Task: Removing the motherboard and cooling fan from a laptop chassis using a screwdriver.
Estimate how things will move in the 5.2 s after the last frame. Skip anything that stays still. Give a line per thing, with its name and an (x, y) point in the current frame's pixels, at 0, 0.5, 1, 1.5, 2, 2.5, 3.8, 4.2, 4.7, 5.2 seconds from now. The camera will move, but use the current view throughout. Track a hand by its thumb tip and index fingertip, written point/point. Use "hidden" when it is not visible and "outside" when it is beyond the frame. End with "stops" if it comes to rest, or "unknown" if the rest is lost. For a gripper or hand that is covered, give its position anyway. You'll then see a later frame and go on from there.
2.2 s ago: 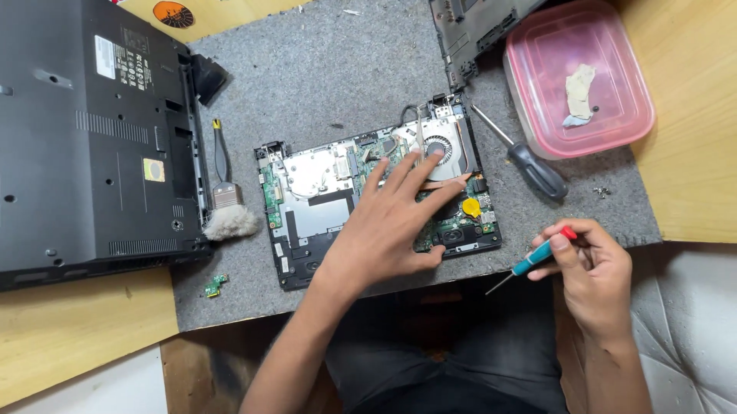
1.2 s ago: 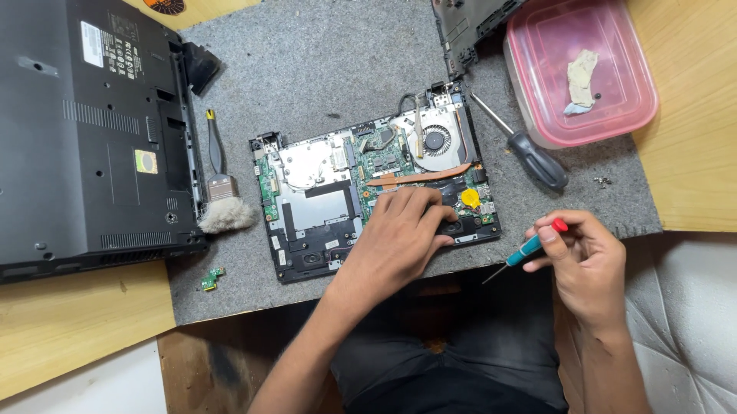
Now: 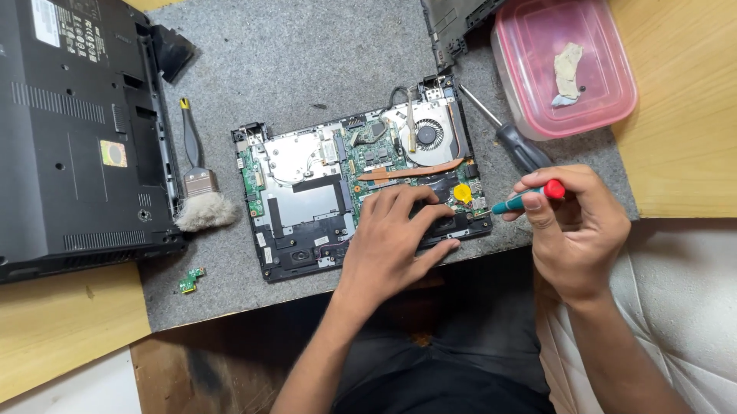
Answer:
small teal screwdriver with red cap: (516, 204) (518, 203) (518, 201) (510, 209) (498, 206) (482, 200) (435, 210) (434, 209) (438, 198) (437, 199)
left hand: (457, 243)/(446, 212) (457, 243)/(445, 212) (458, 243)/(447, 212) (458, 243)/(446, 212) (487, 218)/(484, 201) (479, 206)/(474, 186) (439, 219)/(438, 209) (441, 220)/(440, 206) (445, 211)/(448, 198) (445, 214)/(447, 200)
right hand: (527, 192)/(529, 182) (535, 187)/(539, 181) (534, 189)/(537, 181) (506, 207)/(510, 183) (484, 220)/(498, 201) (492, 197)/(497, 194) (431, 212)/(449, 203) (436, 208)/(447, 196) (439, 182)/(448, 180) (438, 188)/(444, 183)

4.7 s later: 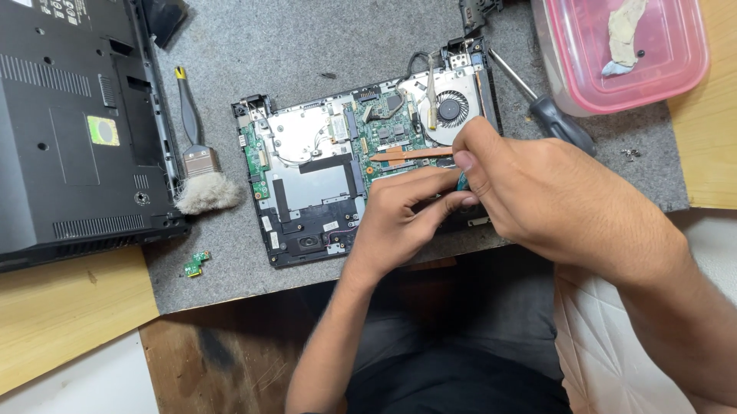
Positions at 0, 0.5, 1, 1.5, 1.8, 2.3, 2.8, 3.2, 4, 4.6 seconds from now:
small teal screwdriver with red cap: (462, 183) (457, 185) (447, 210) (365, 170) (304, 141) (214, 91) (227, 42) (281, 29) (270, 47) (270, 47)
large black-handled screwdriver: (545, 109) (545, 109) (545, 109) (545, 109) (545, 109) (545, 109) (545, 109) (524, 114) (410, 42) (388, 43)
open laptop chassis with motherboard and fan: (371, 160) (371, 160) (371, 160) (371, 160) (380, 164) (387, 161) (382, 165) stops
left hand: (469, 198)/(473, 183) (470, 202)/(472, 185) (459, 212)/(453, 200) (449, 200)/(435, 186) (357, 145)/(353, 127) (286, 106)/(294, 109) (296, 56)/(306, 56) (293, 67)/(290, 38) (304, 79)/(298, 58) (307, 79)/(297, 58)
right hand: (465, 165)/(475, 163) (463, 173)/(471, 167) (457, 212)/(471, 209) (426, 201)/(416, 179) (440, 225)/(437, 163) (486, 236)/(449, 202) (479, 237)/(447, 201) (514, 164)/(513, 137) (352, 26)/(384, 5) (325, 31)/(348, 5)

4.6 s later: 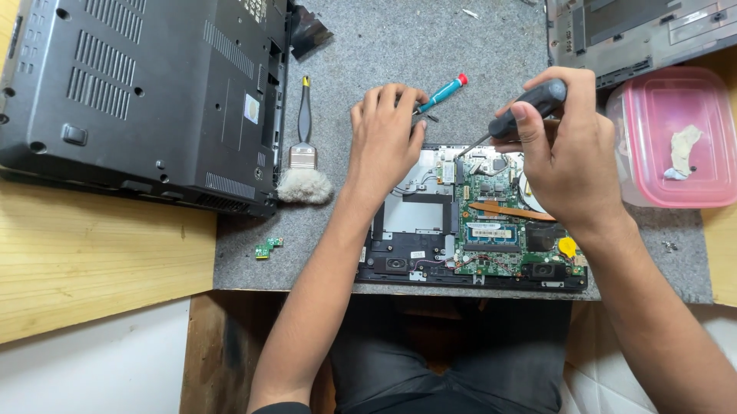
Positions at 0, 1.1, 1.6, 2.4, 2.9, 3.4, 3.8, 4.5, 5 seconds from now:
left hand: (425, 124)/(424, 105) (426, 126)/(424, 104) (426, 127)/(425, 104) (434, 181)/(434, 163) (433, 169)/(425, 171) (436, 179)/(430, 174) (433, 181)/(425, 178) (444, 192)/(444, 163) (442, 190)/(444, 165)
right hand: (515, 105)/(535, 91) (519, 96)/(536, 85) (513, 97)/(531, 87) (533, 106)/(548, 95) (508, 114)/(525, 99) (516, 112)/(535, 97) (517, 113)/(534, 101) (525, 114)/(544, 104) (531, 107)/(547, 94)

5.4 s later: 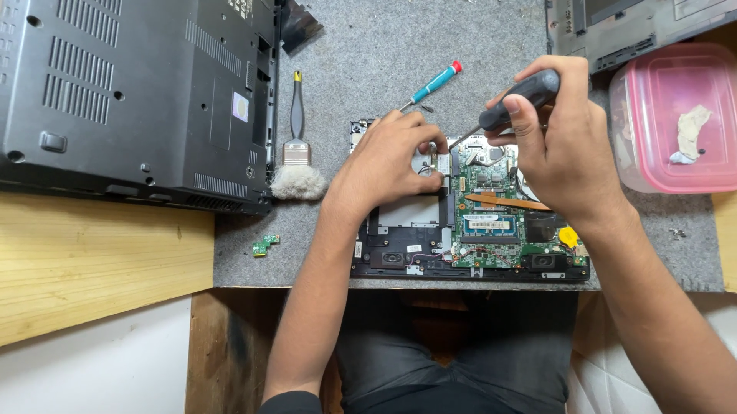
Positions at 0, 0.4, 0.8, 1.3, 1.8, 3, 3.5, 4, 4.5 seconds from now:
large black-handled screwdriver: (502, 110) (503, 110) (491, 97) (475, 110) (458, 124) (484, 91) (474, 99) (485, 95) (484, 99)
left hand: (438, 182)/(439, 157) (441, 179)/(442, 156) (490, 125)/(491, 131) (463, 129)/(455, 140) (470, 119)/(474, 120) (480, 129)/(481, 93) (486, 118)/(475, 81) (469, 110)/(482, 70) (476, 121)/(480, 81)
right hand: (508, 95)/(527, 84) (507, 92)/(528, 80) (495, 66)/(532, 52) (438, 83)/(480, 82) (453, 76)/(458, 57) (478, 80)/(483, 49) (474, 56)/(488, 42) (484, 87)/(475, 58) (499, 96)/(464, 73)

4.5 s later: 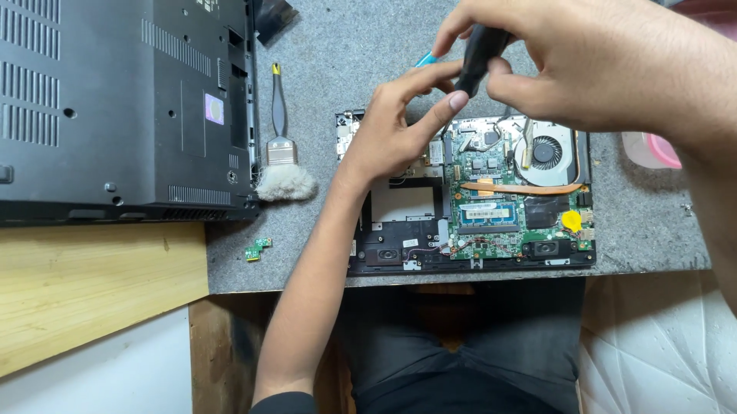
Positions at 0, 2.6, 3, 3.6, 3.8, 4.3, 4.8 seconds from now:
large black-handled screwdriver: (471, 75) outside outside outside (701, 262) (617, 170) (608, 168)
left hand: (465, 100)/(468, 55) (632, 205)/(610, 200) (663, 194)/(651, 200) (638, 190)/(659, 179) (461, 117)/(482, 100) (429, 164)/(429, 123) (431, 163)/(422, 142)
right hand: (488, 71)/(448, 48) outside outside outside outside (634, 198)/(675, 194) (628, 195)/(671, 192)

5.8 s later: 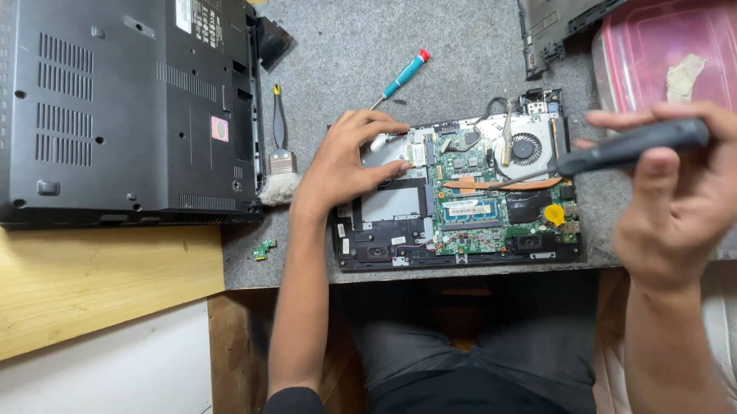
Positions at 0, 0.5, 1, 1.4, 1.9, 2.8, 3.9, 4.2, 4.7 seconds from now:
large black-handled screwdriver: (599, 156) (416, 100) (393, 99) (378, 97) (400, 112) (400, 110) hidden hidden (348, 141)
left hand: (408, 169)/(408, 131) (389, 155)/(395, 134) (398, 138)/(402, 114) (388, 129)/(385, 109) (412, 139)/(391, 101) (408, 139)/(416, 122) (375, 131)/(363, 138) (388, 134)/(379, 140) (357, 172)/(361, 174)
right hand: (657, 154)/(662, 113) (420, 88)/(425, 58) (391, 120)/(377, 91) (364, 101)/(394, 89) (386, 78)/(405, 56) (364, 122)/(363, 76) (357, 105)/(372, 90) (352, 99)/(370, 86) (337, 143)/(370, 128)

